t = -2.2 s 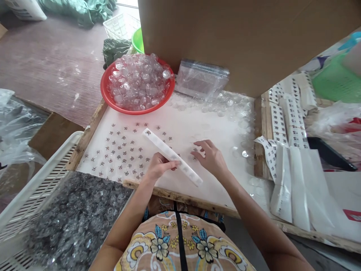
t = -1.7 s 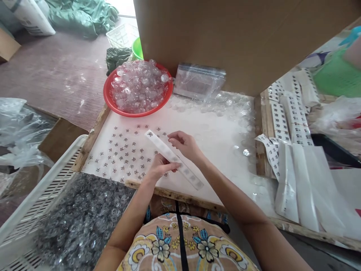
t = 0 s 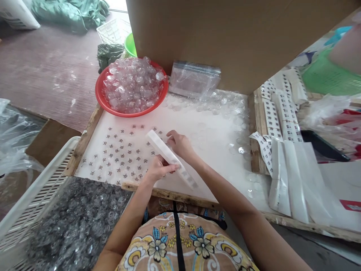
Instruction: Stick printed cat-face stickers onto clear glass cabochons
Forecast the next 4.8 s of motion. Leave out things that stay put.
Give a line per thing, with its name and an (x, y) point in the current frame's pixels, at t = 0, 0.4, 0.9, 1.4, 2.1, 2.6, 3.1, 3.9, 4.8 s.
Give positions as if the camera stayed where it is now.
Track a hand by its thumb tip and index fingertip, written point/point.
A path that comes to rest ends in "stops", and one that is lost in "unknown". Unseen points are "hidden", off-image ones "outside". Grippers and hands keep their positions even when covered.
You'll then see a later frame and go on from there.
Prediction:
white strip of cat-face stickers: (171, 159) (160, 178) (145, 180) (143, 151) (143, 149) stops
clear cabochon with cat-face sticker: hidden hidden hidden hidden hidden hidden (201, 123) (187, 125) (187, 125)
left hand: (181, 166)/(177, 167) (158, 171)/(158, 167) (157, 162)/(167, 169) (159, 147)/(161, 142) (160, 146)/(160, 141) stops
right hand: (171, 140)/(167, 136) (178, 143)/(178, 142) (171, 151)/(169, 153) (176, 150)/(174, 144) (180, 148)/(179, 148) (207, 122)/(208, 123) (203, 123)/(201, 124) (174, 142)/(175, 143) (192, 131)/(189, 127)

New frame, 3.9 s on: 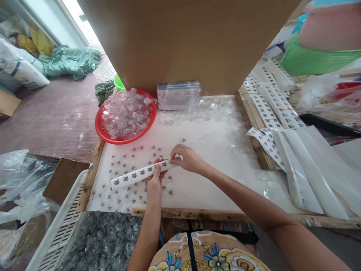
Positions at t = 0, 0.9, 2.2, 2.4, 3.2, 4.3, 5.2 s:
white strip of cat-face stickers: (146, 172) (147, 172) (148, 171) (149, 171) (153, 173) (149, 168) (158, 166)
left hand: (160, 164)/(158, 159) (159, 165)/(158, 159) (160, 165)/(158, 158) (160, 164)/(158, 157) (152, 174)/(162, 162) (158, 165)/(165, 163) (156, 162)/(163, 160)
right hand: (172, 158)/(174, 159) (189, 142)/(185, 139) (192, 151)/(190, 151) (188, 150)/(184, 148) unknown

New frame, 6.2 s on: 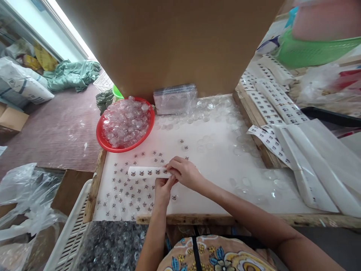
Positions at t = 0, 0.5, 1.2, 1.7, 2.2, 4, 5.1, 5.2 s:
white strip of cat-face stickers: (161, 173) (165, 173) (167, 173) (164, 173) (167, 172) (167, 174) (171, 176) (172, 177)
clear cabochon with cat-face sticker: hidden (202, 147) (196, 158) (194, 161) stops
left hand: (175, 174)/(174, 167) (174, 175)/(172, 168) (177, 175)/(174, 169) (182, 182)/(181, 181) (176, 176)/(176, 173) (180, 180)/(178, 177) stops
right hand: (171, 170)/(168, 172) (201, 145)/(206, 148) (199, 156)/(195, 151) (166, 169)/(165, 170) (194, 145)/(196, 147) (168, 168)/(167, 172) (200, 144)/(198, 144) (199, 146)/(197, 144)

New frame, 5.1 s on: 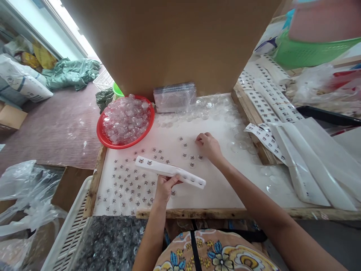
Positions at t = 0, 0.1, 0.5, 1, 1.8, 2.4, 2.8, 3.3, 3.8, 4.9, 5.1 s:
right hand: (198, 141)/(197, 142) (197, 143)/(195, 142) (161, 160)/(160, 155) (158, 160)/(157, 164) (206, 134)/(206, 135) (180, 146)/(178, 142) (151, 158)/(150, 156) (211, 123)/(211, 125) (212, 129)/(212, 130) (200, 136)/(201, 131) (202, 137)/(201, 131)

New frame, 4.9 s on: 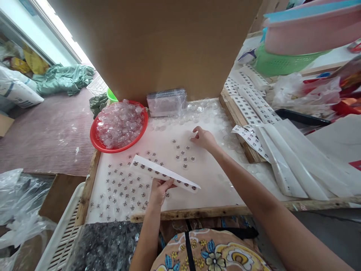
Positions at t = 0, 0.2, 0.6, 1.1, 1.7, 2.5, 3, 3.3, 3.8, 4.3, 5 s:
white strip of cat-face stickers: (166, 174) (162, 179) (141, 198) (96, 224) (79, 239) (112, 190) (153, 156) (151, 155) (149, 158) (148, 168) (143, 169)
left hand: (174, 178)/(174, 176) (169, 183)/(168, 179) (149, 200)/(148, 193) (110, 223)/(111, 214) (97, 232)/(98, 222) (129, 188)/(129, 182) (163, 156)/(164, 153) (161, 156)/(163, 155) (160, 158)/(160, 158) (158, 168)/(158, 167) (153, 170)/(153, 168)
right hand: (192, 139)/(192, 134) (193, 139)/(193, 134) (147, 174)/(145, 159) (148, 198)/(137, 183) (117, 199)/(110, 189) (171, 127)/(171, 122) (189, 117)/(191, 112) (185, 135)/(182, 129) (188, 145)/(184, 141) (190, 153)/(186, 152) (193, 161)/(188, 158)

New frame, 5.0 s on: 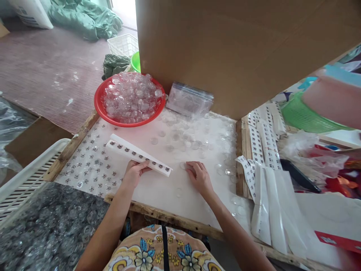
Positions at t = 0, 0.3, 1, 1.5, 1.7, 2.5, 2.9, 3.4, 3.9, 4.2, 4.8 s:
white strip of cat-face stickers: (139, 155) (128, 158) (127, 155) (127, 155) (127, 156) (129, 155) (129, 156) (130, 156) (129, 156) stops
left hand: (150, 161)/(149, 158) (139, 161)/(138, 158) (136, 159)/(135, 155) (137, 159)/(136, 156) (136, 159)/(135, 156) (138, 160)/(138, 154) (138, 160)/(138, 154) (139, 160)/(139, 157) (138, 159)/(138, 156) (138, 159)/(138, 155) (135, 159)/(135, 156)
right hand: (189, 169)/(186, 163) (192, 173)/(193, 167) (188, 173)/(185, 167) (182, 168)/(181, 163) (168, 171)/(163, 168) (176, 184)/(173, 180) (180, 172)/(177, 169) (169, 153)/(167, 147) (172, 151)/(169, 146) (170, 149)/(164, 148) (165, 161)/(160, 160)

